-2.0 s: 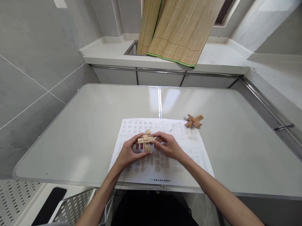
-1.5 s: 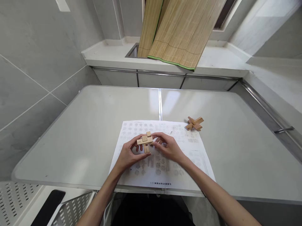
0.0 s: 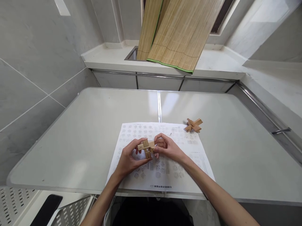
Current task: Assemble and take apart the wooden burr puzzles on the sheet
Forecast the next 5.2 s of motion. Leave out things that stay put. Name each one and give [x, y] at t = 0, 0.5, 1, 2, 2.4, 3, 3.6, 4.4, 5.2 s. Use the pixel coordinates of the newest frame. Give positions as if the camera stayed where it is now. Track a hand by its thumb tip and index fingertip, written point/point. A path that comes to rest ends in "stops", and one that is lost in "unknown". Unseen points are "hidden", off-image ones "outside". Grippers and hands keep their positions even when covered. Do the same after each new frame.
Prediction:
light wooden block burr puzzle: [147, 148] [149, 149] [147, 150] [201, 142] [201, 138] [201, 138] [201, 138] [202, 137] [203, 139]
brown wooden slat cross puzzle: [193, 126] [193, 126] [193, 126] [193, 126] [193, 126] [193, 126] [193, 126] [193, 126] [163, 123]
left hand: [151, 158]/[147, 141] [152, 160]/[151, 143] [151, 160]/[148, 143] [122, 156]/[118, 141] [122, 156]/[118, 141] [119, 153]/[116, 139] [127, 149]/[123, 134] [166, 151]/[169, 136] [156, 131]/[154, 122]
right hand: [152, 149]/[155, 143] [151, 154]/[154, 145] [151, 149]/[150, 151] [207, 144]/[209, 153] [209, 146]/[209, 156] [206, 163]/[208, 171] [208, 162]/[208, 170] [209, 144]/[209, 149] [172, 123]/[170, 127]

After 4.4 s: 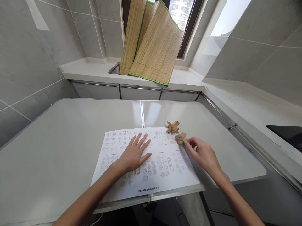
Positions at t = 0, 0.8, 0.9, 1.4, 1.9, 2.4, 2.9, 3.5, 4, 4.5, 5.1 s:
brown wooden slat cross puzzle: [173, 127] [146, 128] [141, 130] [133, 134] [135, 135] [136, 137] [139, 139] [145, 147] [144, 143] [138, 135] [141, 136]
left hand: [151, 155]/[153, 140] [140, 137]/[138, 129] [140, 138]/[135, 127] [139, 136]/[136, 129] [142, 139]/[135, 129] [144, 144]/[136, 126] [146, 150]/[140, 128] [145, 155]/[145, 133] [149, 156]/[142, 131] [143, 141]/[137, 130] [147, 152]/[136, 125]
right hand: [186, 143]/[188, 148] [153, 126]/[152, 132] [148, 128]/[147, 134] [137, 137]/[138, 142] [138, 138]/[138, 140] [139, 139]/[137, 140] [139, 142]/[138, 142] [140, 147]/[143, 146] [141, 147]/[143, 146] [142, 139]/[142, 139] [146, 133]/[145, 134]

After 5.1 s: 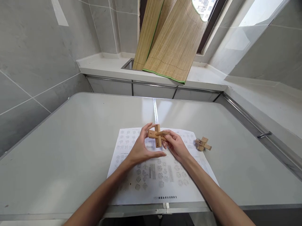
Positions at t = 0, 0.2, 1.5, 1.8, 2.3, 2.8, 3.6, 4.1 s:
left hand: [166, 155]/[153, 123] [165, 152]/[154, 125] [165, 156]/[158, 129] [163, 152]/[156, 128] [165, 152]/[157, 131] [163, 148]/[157, 135] [163, 145]/[155, 131] [153, 132]/[159, 133]
right hand: [165, 134]/[161, 134] [164, 136]/[163, 138] [164, 138]/[163, 141] [164, 133]/[160, 137] [161, 138]/[160, 138] [162, 136]/[161, 132] [160, 140]/[157, 136] [165, 132]/[166, 129]

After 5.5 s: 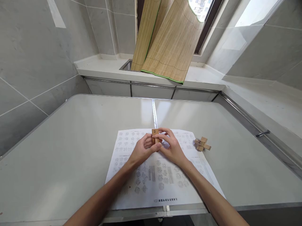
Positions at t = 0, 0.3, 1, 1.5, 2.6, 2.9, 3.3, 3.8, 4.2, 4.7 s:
brown wooden slat cross puzzle: [156, 136] [157, 138] [162, 137] [158, 140] [152, 139] [157, 139] [157, 142] [155, 140] [155, 145] [155, 149]
left hand: [161, 143]/[159, 137] [163, 147]/[160, 138] [157, 137]/[161, 135] [158, 137]/[161, 138] [149, 130]/[150, 135] [155, 137]/[155, 140] [155, 146]/[149, 150] [153, 145]/[145, 144] [158, 156]/[150, 152] [160, 157]/[157, 139]
right hand: [156, 143]/[153, 138] [158, 142]/[153, 138] [157, 140]/[156, 134] [166, 133]/[161, 136] [183, 123]/[181, 136] [171, 128]/[173, 130] [165, 132]/[165, 129] [162, 135]/[159, 129] [161, 137]/[157, 133] [160, 138]/[154, 133]

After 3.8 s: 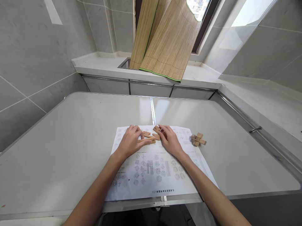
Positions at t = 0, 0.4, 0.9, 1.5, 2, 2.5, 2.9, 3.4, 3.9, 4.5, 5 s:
light wooden block burr puzzle: [198, 139] [198, 139] [198, 139] [198, 139] [198, 139] [198, 140] [194, 138] [151, 134] [153, 136] [152, 134] [154, 133]
brown wooden slat cross puzzle: [152, 136] [153, 140] [153, 143] [150, 141] [131, 130] [121, 131] stops
left hand: [150, 141]/[143, 141] [156, 151]/[148, 148] [158, 152]/[155, 135] [156, 148]/[153, 134] [137, 131]/[131, 125] [140, 130]/[136, 122] [151, 139]/[152, 134] [154, 137]/[157, 137] [159, 143]/[156, 130] [159, 140]/[155, 127] [159, 145]/[156, 132]
right hand: [160, 132]/[157, 126] [159, 133]/[155, 130] [158, 134]/[151, 129] [159, 131]/[156, 127] [157, 135]/[153, 131] [200, 138]/[198, 134] [196, 137]/[199, 146] [155, 137]/[154, 143] [151, 142]/[150, 140] [157, 136]/[155, 135] [159, 133]/[157, 133]

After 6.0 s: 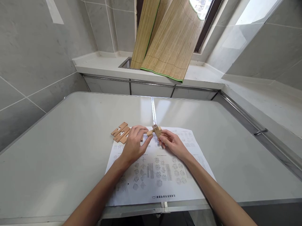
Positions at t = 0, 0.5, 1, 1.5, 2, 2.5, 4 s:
light wooden block burr puzzle: [155, 132] [156, 135] [156, 133] [154, 138] [146, 139] [143, 139] [139, 138]
left hand: [151, 137]/[151, 135] [152, 136]/[152, 135] [149, 138]/[147, 141] [154, 144]/[148, 143] [150, 143]/[152, 134] [143, 140]/[150, 133] [121, 140]/[124, 144]
right hand: [160, 136]/[156, 135] [159, 143]/[155, 144] [161, 137]/[162, 141] [160, 141]/[166, 144] [153, 145]/[149, 140] [155, 143]/[152, 142] [199, 169]/[193, 169]

